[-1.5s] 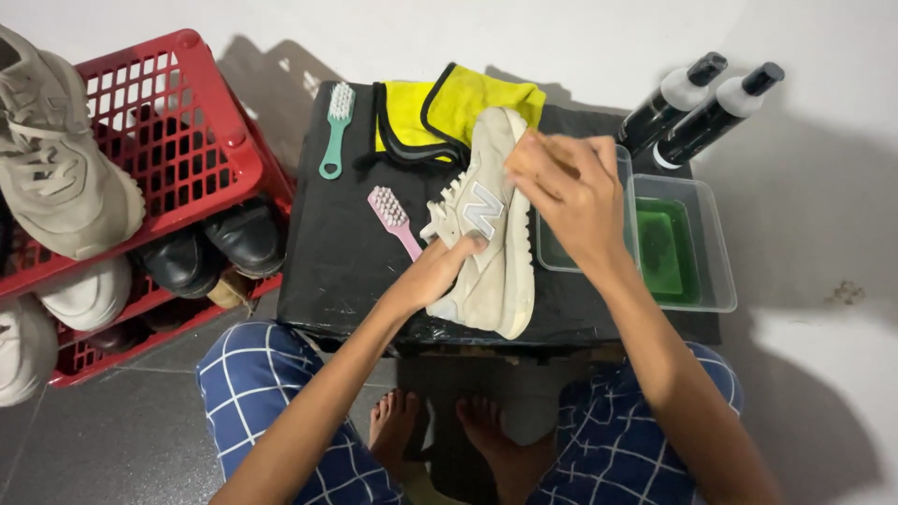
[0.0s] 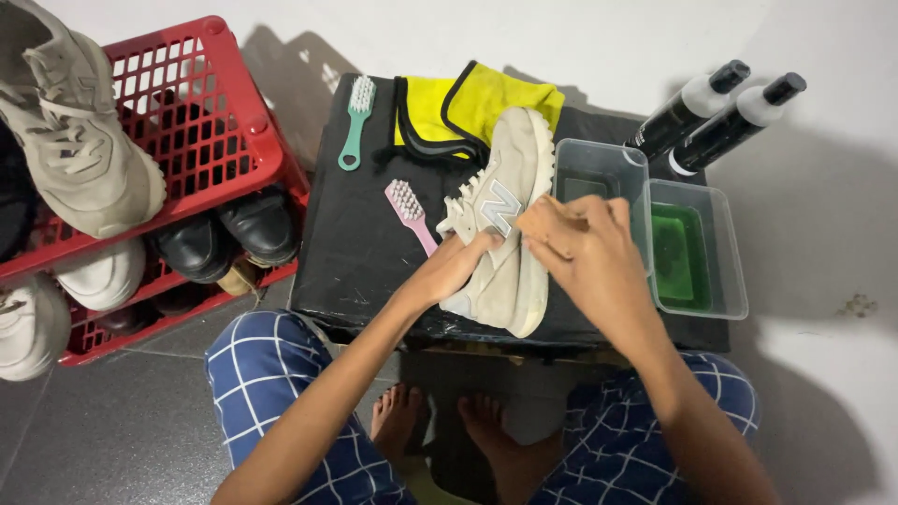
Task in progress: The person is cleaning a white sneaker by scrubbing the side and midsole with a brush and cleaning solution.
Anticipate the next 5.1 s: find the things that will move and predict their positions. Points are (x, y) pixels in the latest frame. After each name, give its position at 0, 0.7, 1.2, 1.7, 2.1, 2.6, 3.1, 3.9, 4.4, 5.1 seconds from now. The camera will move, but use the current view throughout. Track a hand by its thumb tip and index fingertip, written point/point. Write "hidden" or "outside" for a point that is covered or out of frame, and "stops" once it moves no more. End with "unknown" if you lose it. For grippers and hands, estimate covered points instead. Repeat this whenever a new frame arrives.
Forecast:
wooden scrub brush: (544, 226) (547, 183) (545, 209) (549, 147) (547, 208) (549, 158) (546, 198) (549, 232) (554, 161) (552, 187)
right hand: (526, 246)/(545, 235) (532, 196)/(539, 174) (531, 228)/(539, 211) (535, 159)/(542, 130) (528, 217)/(538, 188) (530, 170)/(544, 135) (524, 212)/(534, 181) (527, 246)/(537, 209) (535, 171)/(549, 142) (534, 200)/(540, 164)

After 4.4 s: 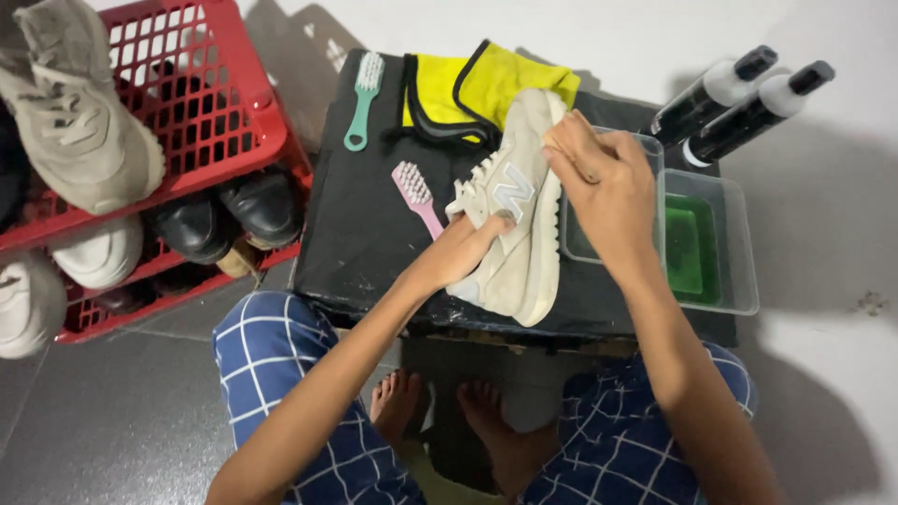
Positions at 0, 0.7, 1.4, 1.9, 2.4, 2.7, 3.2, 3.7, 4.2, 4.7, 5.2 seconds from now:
wooden scrub brush: (571, 146) (569, 172) (564, 255) (561, 265) (557, 225) (560, 265) (554, 238) (567, 236) (561, 250) (560, 226) (562, 264)
right hand: (551, 156)/(567, 126) (549, 186)/(557, 148) (551, 285)/(547, 252) (546, 301)/(558, 281) (541, 251)/(563, 248) (543, 299)/(560, 286) (532, 267)/(554, 253) (550, 263)/(576, 266) (541, 284)/(550, 259) (543, 255)/(557, 239) (541, 297)/(562, 278)

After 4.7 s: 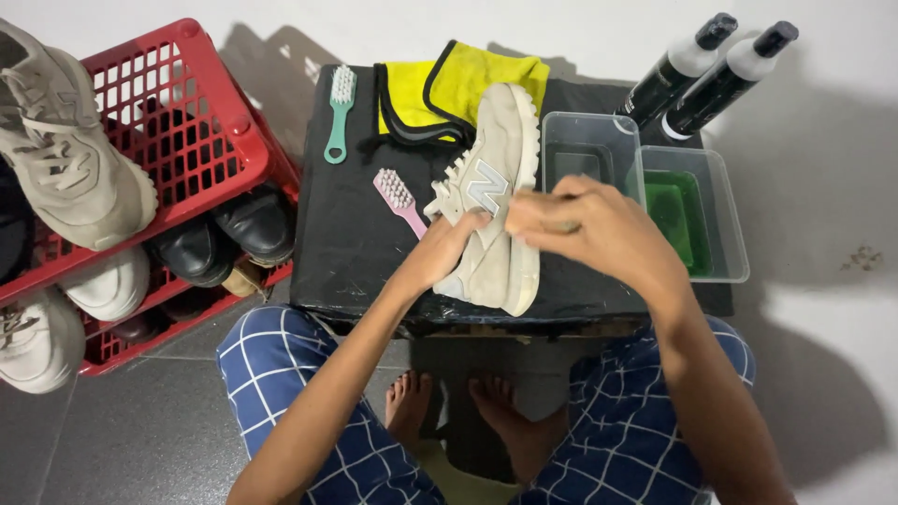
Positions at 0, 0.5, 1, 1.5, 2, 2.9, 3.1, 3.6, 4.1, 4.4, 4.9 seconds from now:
wooden scrub brush: (535, 216) (539, 253) (543, 226) (534, 211) (543, 257) (541, 196) (531, 222) (545, 199) (542, 262) (539, 188) (544, 242)
right hand: (520, 246)/(534, 229) (521, 287)/(542, 266) (525, 259)/(544, 243) (520, 238)/(542, 223) (526, 286)/(533, 261) (521, 219)/(539, 199) (514, 251)/(533, 230) (529, 226)/(551, 215) (528, 299)/(537, 276) (519, 214)/(541, 203) (528, 271)/(538, 250)

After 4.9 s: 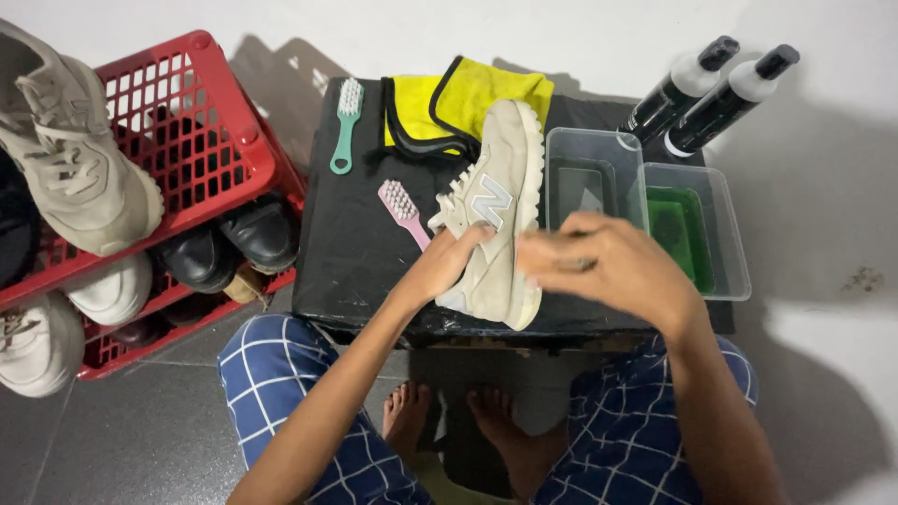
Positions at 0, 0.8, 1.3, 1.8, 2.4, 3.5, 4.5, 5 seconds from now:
wooden scrub brush: (547, 257) (553, 277) (541, 298) (536, 290) (545, 257) (529, 306) (539, 226) (540, 186)
right hand: (532, 286)/(541, 265) (541, 315)/(555, 291) (531, 336)/(544, 310) (527, 332)/(544, 301) (533, 289)/(557, 270) (517, 341)/(527, 311) (525, 260)/(544, 245) (525, 211)/(546, 202)

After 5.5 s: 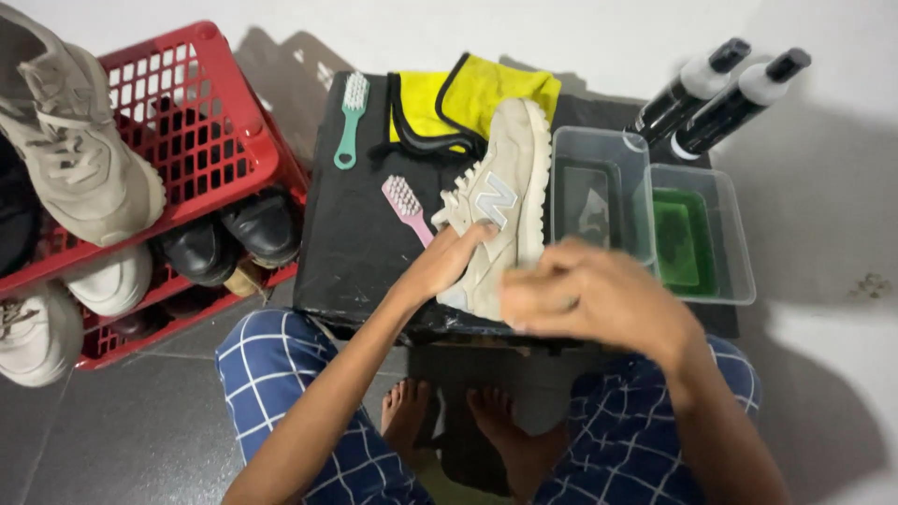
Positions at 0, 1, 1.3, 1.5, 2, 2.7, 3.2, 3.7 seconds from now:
wooden scrub brush: (530, 297) (546, 178) (542, 245) (543, 229) (551, 176) (544, 147) (537, 226) (533, 258)
right hand: (520, 337)/(538, 312) (522, 198)/(541, 179) (530, 278)/(545, 260) (529, 263)/(552, 242) (531, 191)/(550, 188) (524, 156)/(539, 121) (526, 248)/(525, 222) (524, 285)/(543, 274)

